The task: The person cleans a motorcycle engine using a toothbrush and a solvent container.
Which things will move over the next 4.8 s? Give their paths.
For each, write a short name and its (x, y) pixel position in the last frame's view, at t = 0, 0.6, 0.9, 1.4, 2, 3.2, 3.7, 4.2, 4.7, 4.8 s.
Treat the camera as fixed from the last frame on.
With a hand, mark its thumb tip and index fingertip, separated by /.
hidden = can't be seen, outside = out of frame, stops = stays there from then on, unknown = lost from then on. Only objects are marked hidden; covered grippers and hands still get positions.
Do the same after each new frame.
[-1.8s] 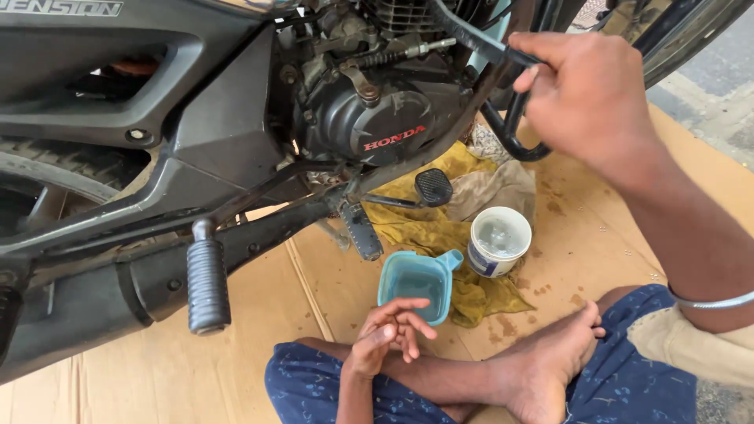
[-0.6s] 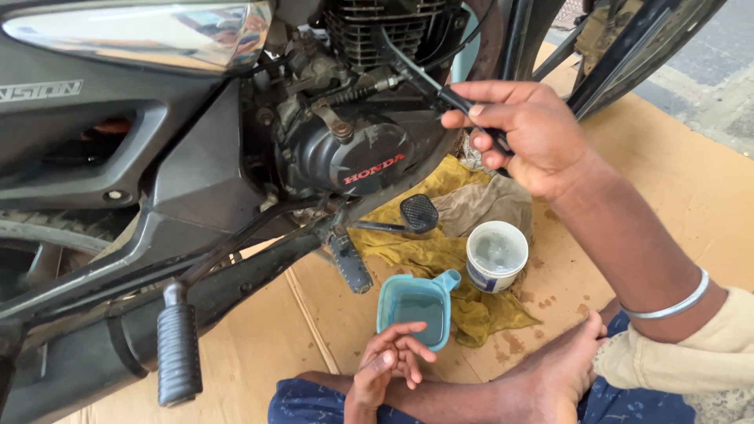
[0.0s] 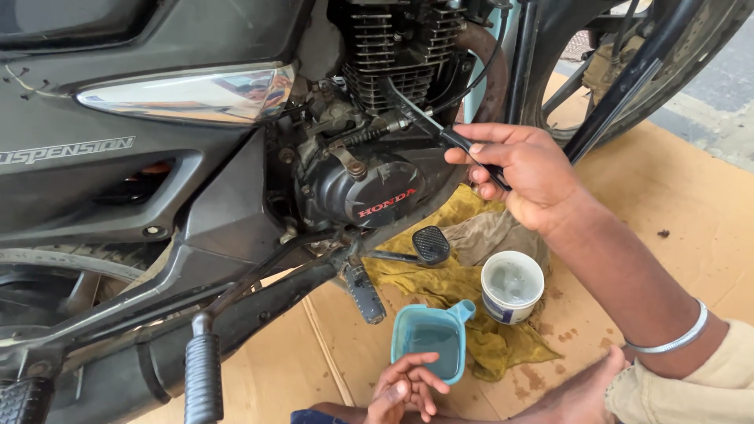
black toothbrush: (443, 132) (394, 123) (407, 122) (419, 150) (446, 127) (407, 137) (377, 127) (372, 123) (413, 147) (415, 146)
left hand: (399, 381)/(433, 354) (415, 378)/(442, 353) (416, 384)/(442, 358) (408, 379)/(434, 352) (403, 379)/(433, 351) (398, 380)/(429, 351) (399, 382)/(430, 354) (399, 377)/(426, 349) (407, 377)/(429, 350) (407, 376)/(429, 350)
right hand: (474, 150)/(455, 131) (397, 136)/(400, 112) (412, 144)/(413, 110) (441, 182)/(425, 146) (462, 146)/(451, 124) (412, 150)/(408, 132) (366, 115)/(365, 119) (359, 111)/(341, 130) (417, 141)/(384, 164) (420, 141)/(387, 162)

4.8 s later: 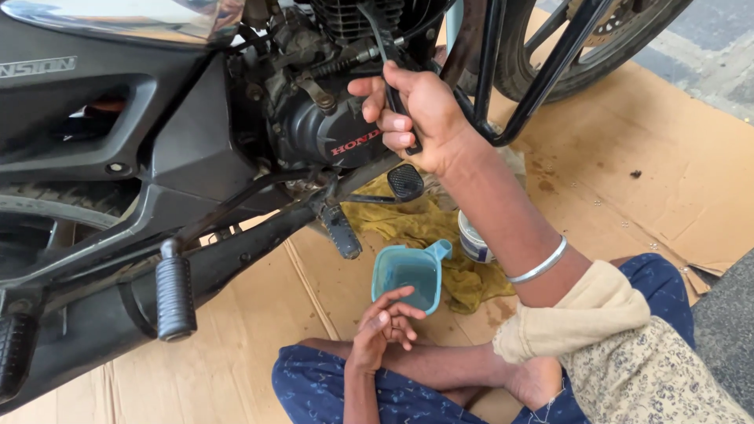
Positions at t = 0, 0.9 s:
black toothbrush: (388, 73) (383, 57)
right hand: (393, 67)/(359, 91) (378, 44)/(351, 67)

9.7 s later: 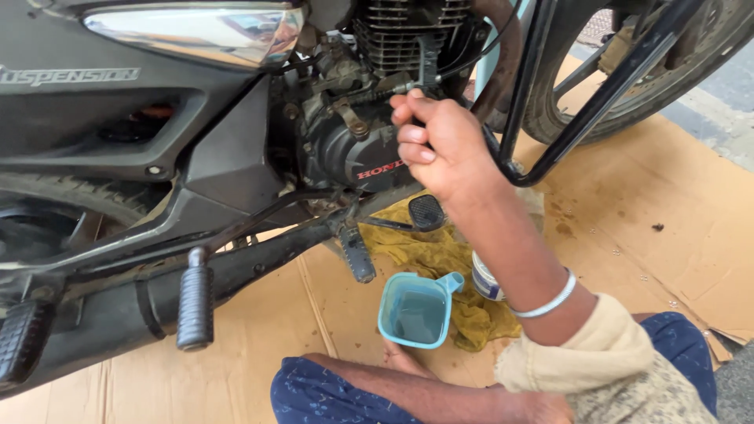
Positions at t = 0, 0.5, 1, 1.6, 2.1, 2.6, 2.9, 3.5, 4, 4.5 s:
black toothbrush: (425, 90) (409, 88) (486, 137) (488, 347) (510, 298) (492, 287) (496, 281) (493, 289) (508, 276) (444, 125)
right hand: (413, 93)/(400, 102) (391, 83)/(383, 93) (476, 164)/(456, 160) (504, 384)/(490, 372) (517, 314)/(504, 314) (532, 316)/(524, 309) (524, 321)/(517, 313) (525, 327)/(517, 320) (522, 328)/(516, 321) (516, 331)/(511, 326)

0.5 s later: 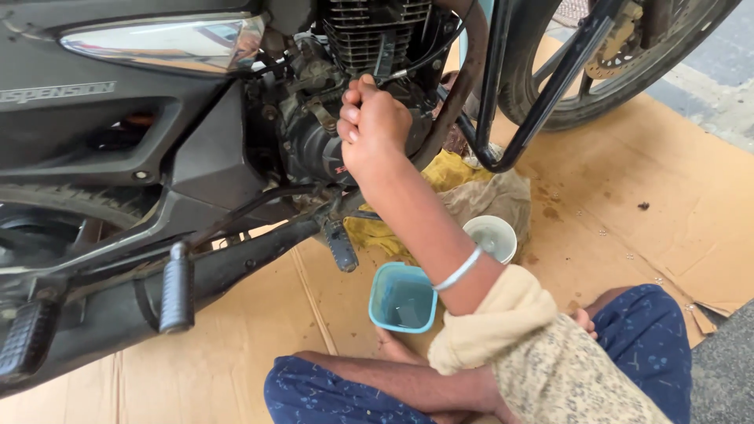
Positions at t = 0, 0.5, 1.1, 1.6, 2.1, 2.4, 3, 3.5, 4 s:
black toothbrush: (378, 79) (453, 122) (476, 330) (495, 281) (478, 271) (480, 265) (477, 273) (485, 257) (409, 112)
right hand: (361, 75)/(353, 85) (444, 149)/(427, 146) (491, 365)/(479, 354) (500, 295)/(489, 296) (517, 298)/(510, 291) (510, 303)/(503, 296) (512, 309)/(505, 303) (511, 311)/(505, 305) (505, 315)/(501, 310)

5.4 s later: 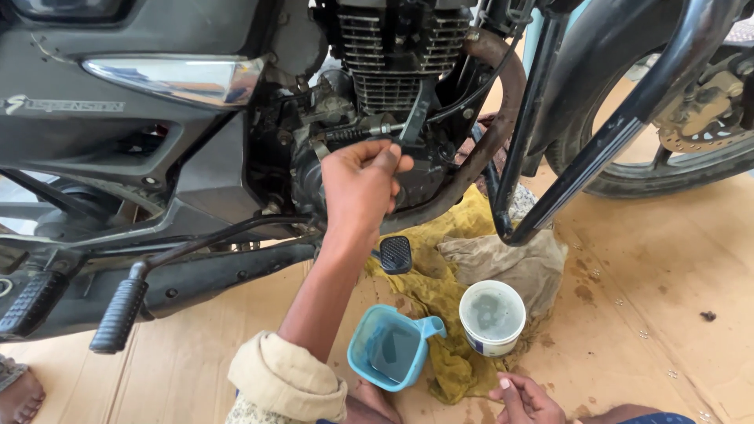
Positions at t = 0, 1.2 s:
left hand: (397, 147)/(400, 144) (405, 166)/(401, 171)

